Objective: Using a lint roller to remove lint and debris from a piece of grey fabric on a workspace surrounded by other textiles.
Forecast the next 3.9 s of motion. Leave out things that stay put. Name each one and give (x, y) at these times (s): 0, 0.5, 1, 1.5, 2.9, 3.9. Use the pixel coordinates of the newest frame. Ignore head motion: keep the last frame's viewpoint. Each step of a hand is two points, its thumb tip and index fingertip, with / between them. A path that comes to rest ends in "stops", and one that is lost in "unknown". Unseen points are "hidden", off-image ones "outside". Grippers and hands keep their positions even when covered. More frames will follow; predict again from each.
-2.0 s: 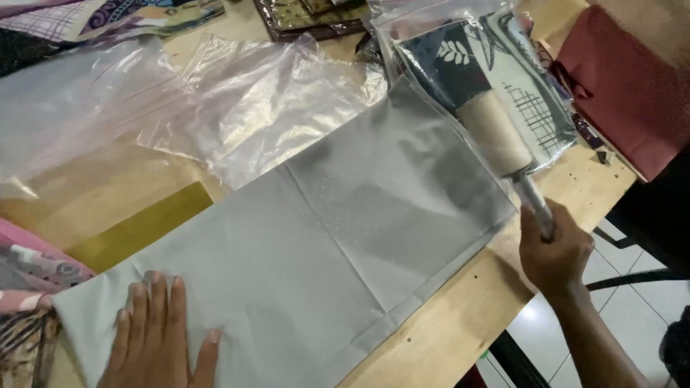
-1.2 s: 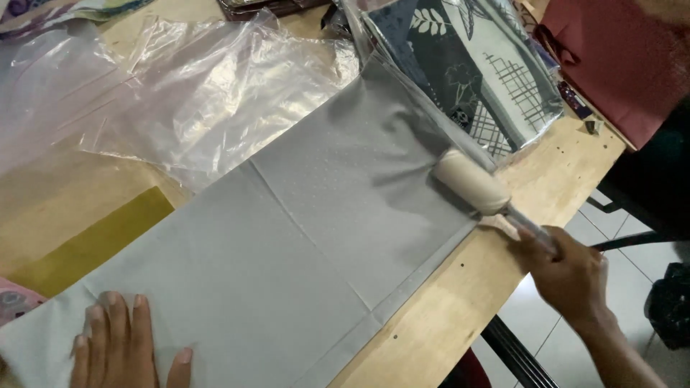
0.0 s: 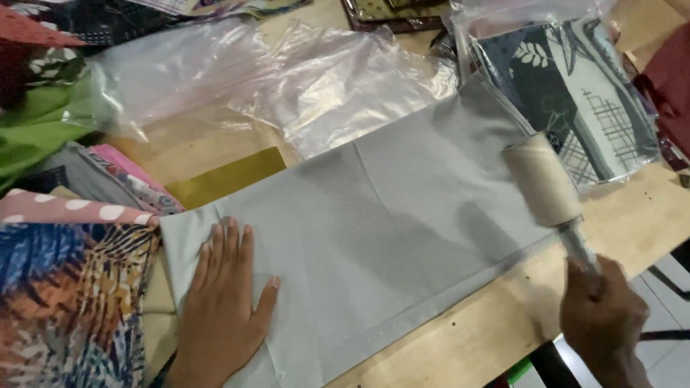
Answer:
lint roller: (550, 196) (503, 201) (441, 250) (411, 277) (417, 243) (426, 252)
left hand: (273, 283)/(244, 228) (270, 286)/(239, 231) (267, 290)/(234, 235) (265, 282)/(229, 229) (272, 287)/(236, 236) (268, 287)/(234, 238)
right hand: (578, 261)/(580, 268) (542, 258)/(562, 274) (494, 269)/(482, 293) (470, 315)/(470, 286) (473, 302)/(487, 279) (504, 287)/(512, 270)

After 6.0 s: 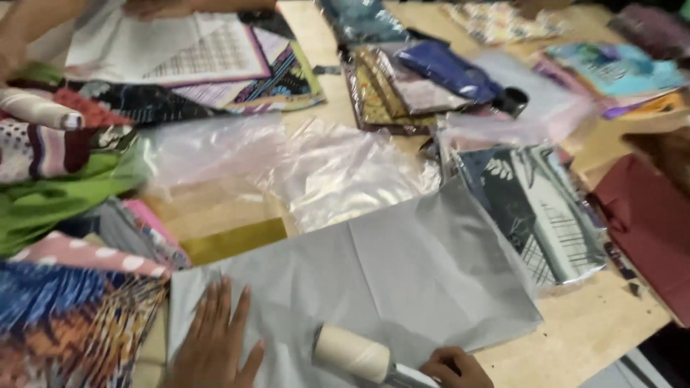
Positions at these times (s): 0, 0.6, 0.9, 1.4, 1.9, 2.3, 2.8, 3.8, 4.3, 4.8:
lint roller: (369, 360) (365, 372) (378, 365) (383, 365) (384, 363) (458, 346) (427, 357) outside outside (293, 386)
left hand: (260, 346)/(244, 291) (280, 367)/(288, 317) (275, 368)/(290, 320) (280, 366)/(293, 329) (276, 385)/(271, 329) (263, 374)/(252, 312) (268, 369)/(249, 309) outside outside outside
right hand: (432, 372)/(432, 367) outside/(428, 387) outside/(436, 378) outside outside outside/(510, 381) outside outside/(364, 380) (396, 268)/(400, 274) (398, 271)/(402, 278)

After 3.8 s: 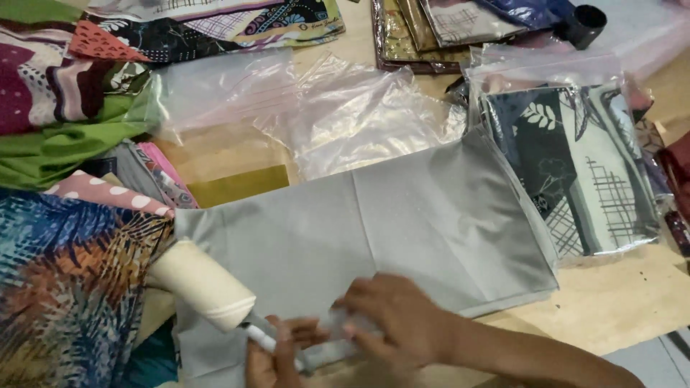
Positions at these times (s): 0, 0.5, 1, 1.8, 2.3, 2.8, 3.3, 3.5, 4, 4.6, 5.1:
lint roller: (221, 299) (282, 310) (293, 306) (194, 225) (224, 227) (249, 230) (230, 233) (231, 249) (213, 244) (170, 264) (168, 279)
left hand: (283, 341)/(280, 334) (281, 367)/(266, 377) (285, 373)/(262, 374) (212, 284)/(193, 295) (230, 284)/(204, 289) (248, 287)/(219, 292) (235, 294)/(214, 307) (231, 302)/(211, 316) (224, 291)/(195, 300) (197, 320)/(176, 338) (198, 331)/(179, 353)
right hand: (351, 324)/(331, 306) (396, 211)/(402, 218) (398, 215)/(404, 222) (396, 211)/(403, 224) (397, 213)/(406, 228) (400, 214)/(409, 230) (400, 214)/(409, 231) (397, 214)/(407, 228) (397, 212)/(405, 223) stops

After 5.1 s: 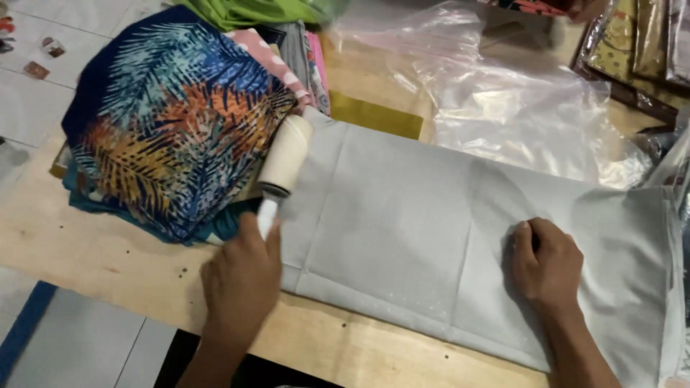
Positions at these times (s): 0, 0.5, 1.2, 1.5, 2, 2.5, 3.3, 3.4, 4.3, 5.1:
lint roller: (281, 170) (255, 205) (388, 260) (476, 299) (428, 287) (488, 333) outside outside (508, 200) (547, 219)
left hand: (283, 229)/(259, 237) (256, 268)/(232, 269) (330, 330)/(327, 311) (393, 360)/(395, 333) (365, 245)/(373, 192) (367, 249)/(377, 194) (363, 254)/(374, 200) (362, 254)/(374, 201) (346, 185)/(359, 139) (348, 190)/(350, 135)
right hand: (525, 228)/(522, 244) (520, 232)/(518, 245) (466, 311)/(457, 290) (446, 340)/(424, 312) (434, 330)/(457, 313) (516, 384)/(530, 383) outside outside (520, 261)/(539, 229) (573, 269)/(595, 254)

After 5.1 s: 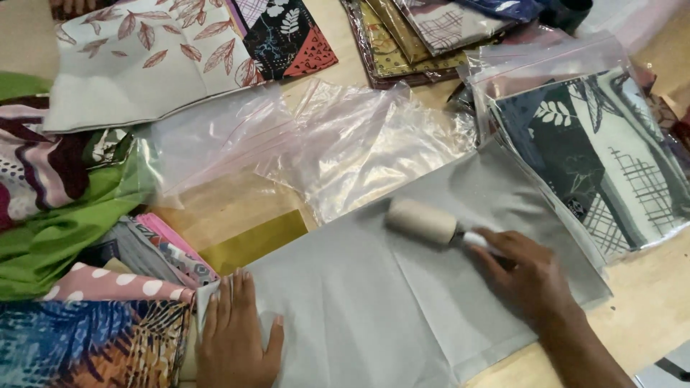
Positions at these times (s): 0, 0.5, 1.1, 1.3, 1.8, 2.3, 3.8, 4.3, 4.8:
lint roller: (434, 227) (428, 232) (457, 210) (489, 193) (492, 188) (487, 194) (476, 203) (416, 253) (431, 236)
right hand: (477, 253)/(479, 230) (470, 256)/(472, 235) (488, 244)/(497, 226) (510, 235)/(524, 222) (508, 233)/(520, 222) (502, 233)/(517, 227) (504, 238)/(513, 247) (474, 273)/(474, 253) (483, 257)/(493, 267)

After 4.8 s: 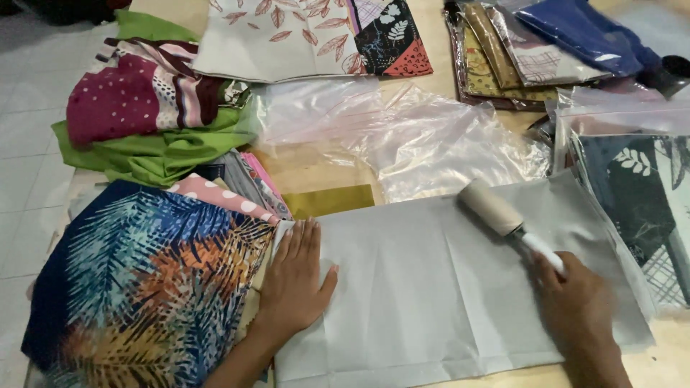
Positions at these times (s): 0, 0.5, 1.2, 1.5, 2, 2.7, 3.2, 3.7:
lint roller: (501, 218) (494, 239) (607, 230) (445, 225) (528, 249) (666, 286) (409, 156) (403, 164)
left hand: (333, 270)/(313, 225) (331, 268)/(309, 224) (331, 267)/(308, 223) (330, 265)/(312, 222) (329, 266)/(308, 221) (334, 270)/(313, 226) (328, 265)/(315, 223) (286, 222)/(280, 211)
right hand: (541, 258)/(547, 271) (543, 280)/(558, 281) (594, 288)/(608, 311) (469, 274)/(491, 286) (549, 307)/(576, 327) outside (454, 167)/(455, 150) (535, 192)/(528, 168)

